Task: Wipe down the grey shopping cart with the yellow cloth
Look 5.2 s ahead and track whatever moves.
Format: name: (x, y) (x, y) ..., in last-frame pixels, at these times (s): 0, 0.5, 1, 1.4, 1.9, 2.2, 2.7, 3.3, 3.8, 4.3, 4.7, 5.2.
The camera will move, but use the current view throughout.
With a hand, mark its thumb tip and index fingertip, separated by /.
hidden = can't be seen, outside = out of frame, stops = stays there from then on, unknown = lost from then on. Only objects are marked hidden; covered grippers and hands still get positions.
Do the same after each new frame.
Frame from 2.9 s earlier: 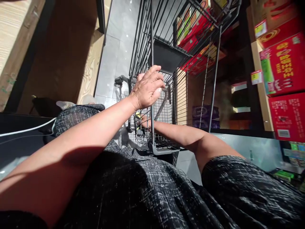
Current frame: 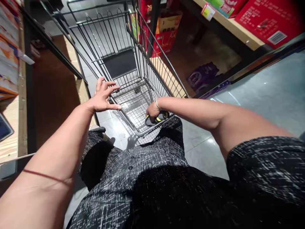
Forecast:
grey wire shopping cart: (129, 81) (130, 82) (128, 78) (124, 72) (130, 72) (134, 73) (132, 80) (126, 81) stops
yellow cloth: (157, 118) (126, 118) (134, 117) (152, 98) (182, 74) (151, 70) (145, 71) (111, 112) (116, 120) (120, 126) (116, 138) (118, 132)
left hand: (121, 109)/(121, 89) (121, 110)/(118, 95) (127, 103)/(119, 95) (141, 90)/(129, 83) (153, 95)/(147, 75) (54, 70)/(29, 49) (63, 103)/(61, 92) (111, 131)/(107, 119) (101, 129)/(106, 123) (109, 136)/(105, 116) (112, 142)/(120, 122) (108, 131)/(111, 120)
right hand: (145, 114)/(147, 111) (127, 126)/(121, 113) (141, 126)/(129, 119) (157, 106)/(149, 97) (182, 81)/(180, 72) (153, 81)/(148, 69) (145, 72)/(145, 68) (118, 125)/(109, 107) (122, 118)/(120, 100) (118, 128)/(115, 116) (111, 133)/(116, 115) (122, 129)/(120, 119)

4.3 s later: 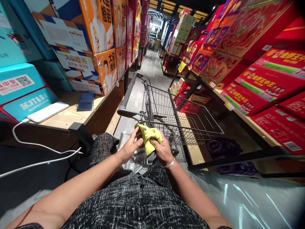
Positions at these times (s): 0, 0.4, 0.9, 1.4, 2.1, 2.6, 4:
yellow cloth: (150, 138) (142, 145) (142, 143) (144, 146) (137, 149) (134, 147) (132, 147)
left hand: (143, 139)/(142, 127) (144, 143)/(148, 137) (140, 137)/(141, 133) (137, 140)/(133, 138) (136, 141)/(140, 141) unknown
right hand: (150, 138)/(150, 131) (142, 139)/(149, 131) (146, 142)/(148, 135) (149, 140)/(151, 139) (138, 147)/(137, 141) (129, 159)/(132, 147) (134, 145)/(131, 141)

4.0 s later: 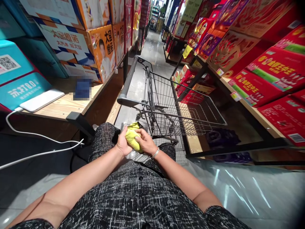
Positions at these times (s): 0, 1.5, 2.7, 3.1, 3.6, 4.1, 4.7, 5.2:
grey wire shopping cart: (172, 106) (172, 106) (174, 107) (171, 105) (171, 104) (169, 102) (170, 101) (167, 99)
yellow cloth: (133, 137) (135, 131) (147, 107) (177, 108) (142, 106) (153, 125) (159, 121) (160, 103)
left hand: (128, 127)/(136, 129) (132, 134)/(135, 123) (148, 101)/(146, 95) (136, 108)/(143, 93) (135, 102)/(142, 93) (136, 99)/(140, 92) (144, 106)/(145, 103) (152, 111)/(157, 101)
right hand: (135, 136)/(132, 132) (138, 136)/(135, 123) (145, 111)/(139, 109) (183, 114)/(179, 105) (147, 110)/(140, 105) (156, 125)/(152, 126) (159, 124)/(156, 123) (167, 108)/(162, 100)

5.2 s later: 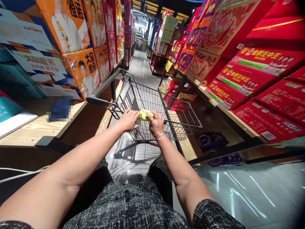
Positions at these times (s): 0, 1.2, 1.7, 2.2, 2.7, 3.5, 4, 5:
grey wire shopping cart: (150, 111) (146, 110) (144, 108) (143, 106) stops
yellow cloth: (145, 115) (144, 137) (153, 118) (149, 136) (158, 115) (165, 119) (151, 137) (163, 138)
left hand: (137, 125)/(141, 114) (126, 117)/(131, 113) (125, 114)/(130, 110) (125, 111)/(129, 107) (139, 119)/(145, 110) (139, 114)/(141, 108) (140, 115)/(146, 110) (145, 118)/(150, 111)
right hand: (152, 120)/(146, 112) (147, 139)/(143, 137) (156, 124)/(151, 119) (152, 137)/(148, 133) (166, 123)/(160, 113) (170, 125)/(167, 116) (154, 139)/(151, 137) (167, 141)/(162, 138)

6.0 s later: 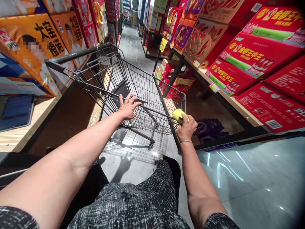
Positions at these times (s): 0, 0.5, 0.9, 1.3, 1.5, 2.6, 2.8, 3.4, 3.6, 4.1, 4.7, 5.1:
grey wire shopping cart: (136, 99) (132, 98) (133, 97) (133, 98) (132, 100) (132, 105) (131, 106) (134, 109) (133, 110) (132, 112) (128, 113) (127, 114)
yellow cloth: (179, 116) (146, 104) (174, 114) (168, 116) (163, 120) (143, 136) (129, 147) (123, 156) (127, 145) (122, 156) (150, 147) (129, 154)
left hand: (135, 114)/(141, 104) (134, 115)/(141, 104) (136, 115)/(142, 104) (132, 112)/(138, 101) (128, 111)/(133, 99) (129, 126)/(128, 119) (126, 126)/(127, 119) (115, 123)/(120, 117) (116, 128)/(121, 125) (118, 144)/(116, 144) (110, 142)/(111, 139) (116, 150)/(121, 142)
right hand: (182, 125)/(182, 113) (150, 112)/(148, 103) (177, 120)/(176, 114) (171, 123)/(171, 116) (165, 128)/(166, 120) (151, 146)/(150, 133) (135, 152)/(126, 149) (126, 161)/(119, 161) (129, 153)/(122, 151) (128, 160)/(121, 160) (156, 151)/(147, 147) (130, 159)/(125, 160)

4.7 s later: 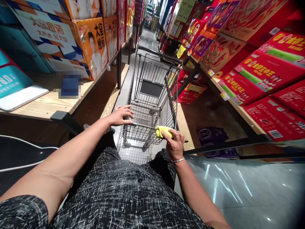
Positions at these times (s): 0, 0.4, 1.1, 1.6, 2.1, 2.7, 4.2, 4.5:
grey wire shopping cart: (150, 102) (150, 102) (148, 98) (148, 99) (149, 98) (148, 97) (143, 93) (144, 92)
yellow cloth: (163, 132) (141, 140) (144, 128) (135, 140) (146, 128) (148, 121) (137, 130) (138, 115)
left hand: (132, 122)/(132, 120) (137, 129)/(140, 124) (131, 120)/(134, 118) (131, 116)/(131, 117) (137, 120)/(140, 121) (135, 115)/(129, 117) (121, 107)/(125, 108) (122, 107)/(126, 105)
right hand: (168, 136)/(161, 132) (141, 143)/(136, 143) (142, 135)/(135, 131) (136, 144)/(132, 142) (151, 130)/(145, 129) (148, 125)/(148, 121) (142, 133)/(137, 129) (145, 118)/(140, 113)

